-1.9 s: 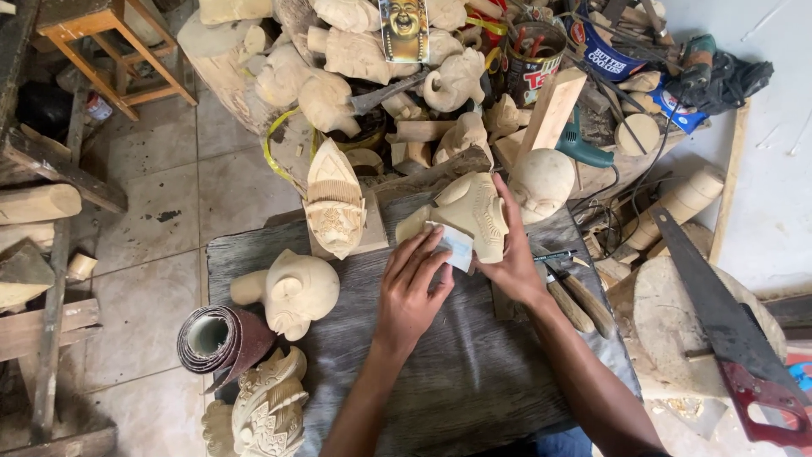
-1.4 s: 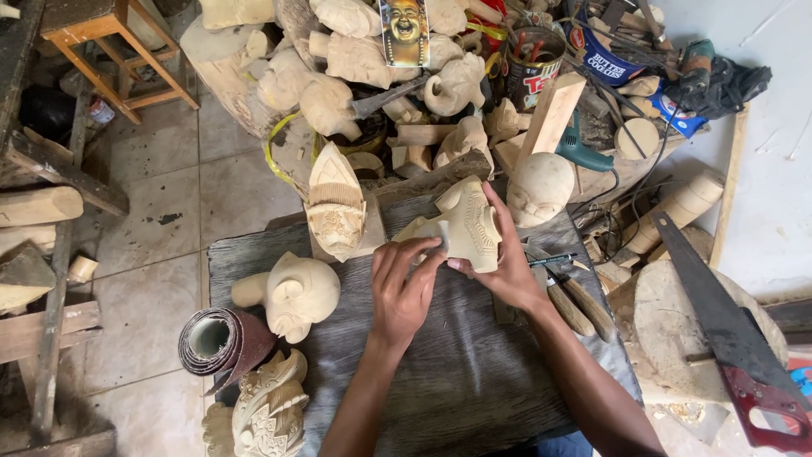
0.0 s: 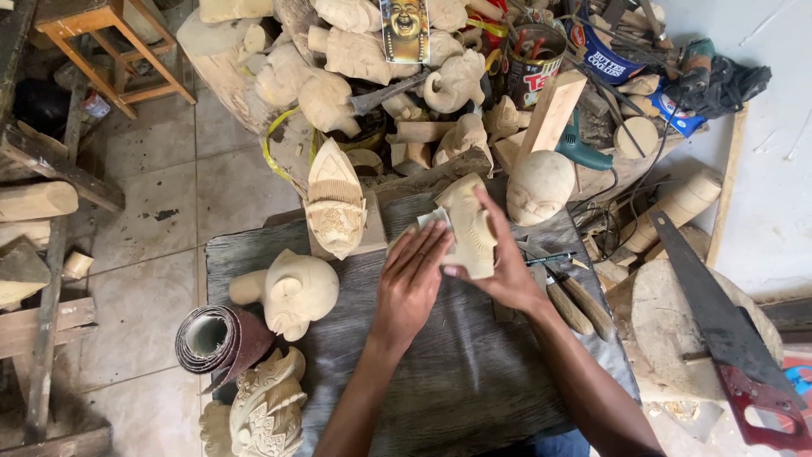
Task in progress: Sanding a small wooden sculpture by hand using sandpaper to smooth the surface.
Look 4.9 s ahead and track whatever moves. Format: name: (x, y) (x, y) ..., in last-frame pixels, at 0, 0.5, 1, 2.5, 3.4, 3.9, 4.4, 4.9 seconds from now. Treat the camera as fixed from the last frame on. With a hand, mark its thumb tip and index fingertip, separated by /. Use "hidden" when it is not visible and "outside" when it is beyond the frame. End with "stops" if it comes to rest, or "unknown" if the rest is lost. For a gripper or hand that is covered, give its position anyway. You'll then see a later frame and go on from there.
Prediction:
right hand: (455, 269)/(481, 185) (465, 263)/(492, 181) (455, 272)/(475, 188) (451, 265)/(481, 182) (446, 273)/(482, 208) (453, 257)/(493, 199) (450, 269)/(490, 208) (450, 266)/(490, 206)

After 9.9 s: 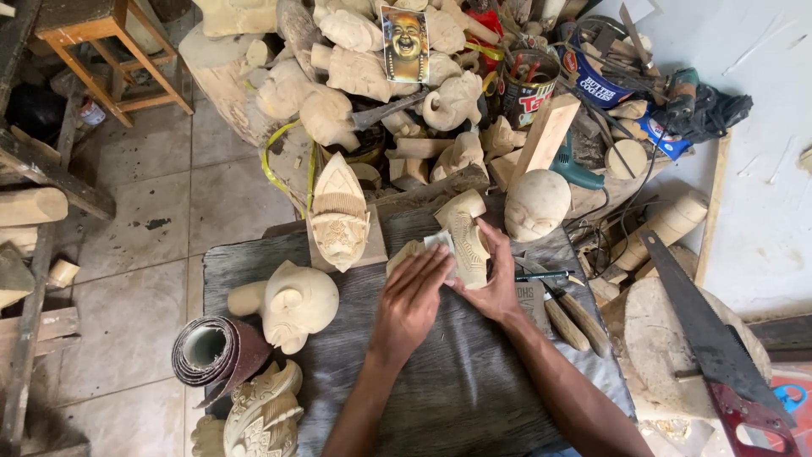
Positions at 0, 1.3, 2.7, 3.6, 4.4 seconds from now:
carved wooden torso sculpture: (462, 250) (460, 251) (460, 252) (456, 257) (454, 282)
left hand: (438, 278)/(452, 262) (427, 268)/(438, 250) (429, 265)/(436, 249) (422, 268)/(431, 250) (427, 267)/(438, 245)
right hand: (446, 280)/(482, 224) (446, 281)/(480, 222) (446, 281)/(480, 223) (443, 286)/(475, 225) (456, 312)/(456, 242)

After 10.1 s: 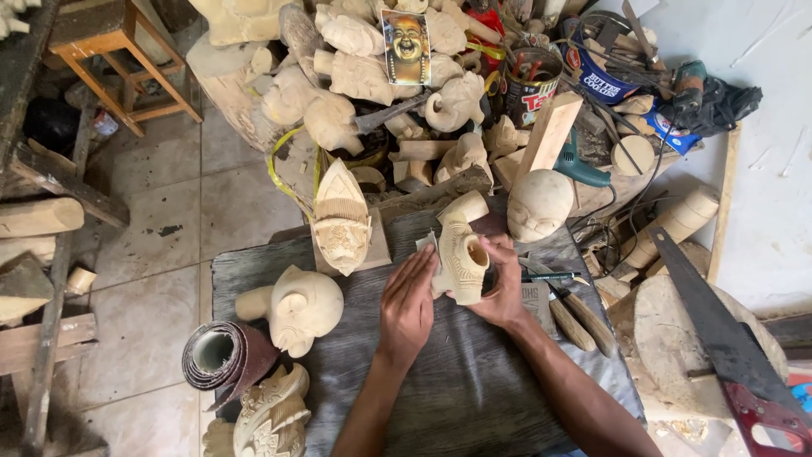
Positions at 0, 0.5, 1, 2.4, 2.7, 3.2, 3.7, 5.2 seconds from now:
right hand: (451, 291)/(485, 242) (456, 282)/(493, 234) (451, 283)/(488, 235) (447, 296)/(481, 245) (449, 295)/(485, 244) (457, 279)/(499, 229) (448, 294)/(481, 244) (449, 288)/(484, 239)

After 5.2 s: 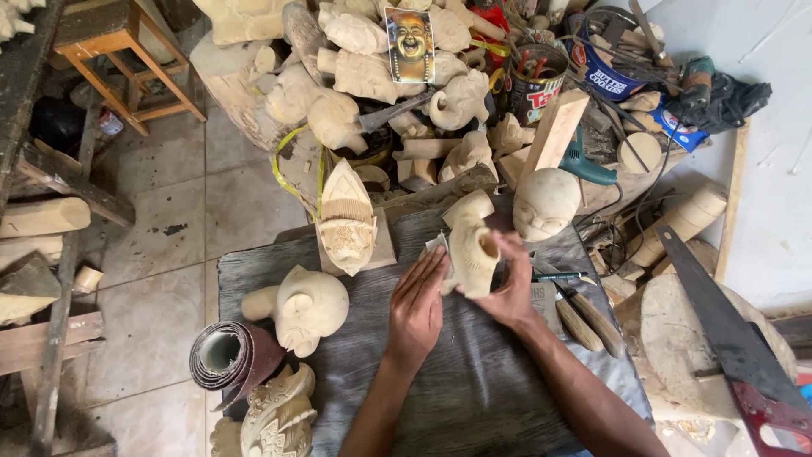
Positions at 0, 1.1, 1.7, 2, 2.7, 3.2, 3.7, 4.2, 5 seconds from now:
small piece of sandpaper: (436, 246) (439, 249) (438, 249) (435, 249) (440, 246) (434, 248) (438, 248) (438, 251) (451, 264)
left hand: (440, 281)/(449, 259) (442, 283)/(453, 261) (441, 284)/(451, 264) (438, 280)/(448, 258) (443, 279)/(453, 259) (437, 282)/(444, 261) (441, 283)/(448, 263) (439, 285)/(450, 266) (451, 296)/(461, 279)
right hand: (455, 284)/(491, 235) (465, 276)/(503, 226) (464, 275)/(504, 224) (461, 280)/(496, 232) (463, 279)/(503, 227) (457, 289)/(488, 237) (454, 287)/(490, 234) (460, 279)/(496, 232) (476, 291)/(509, 244)

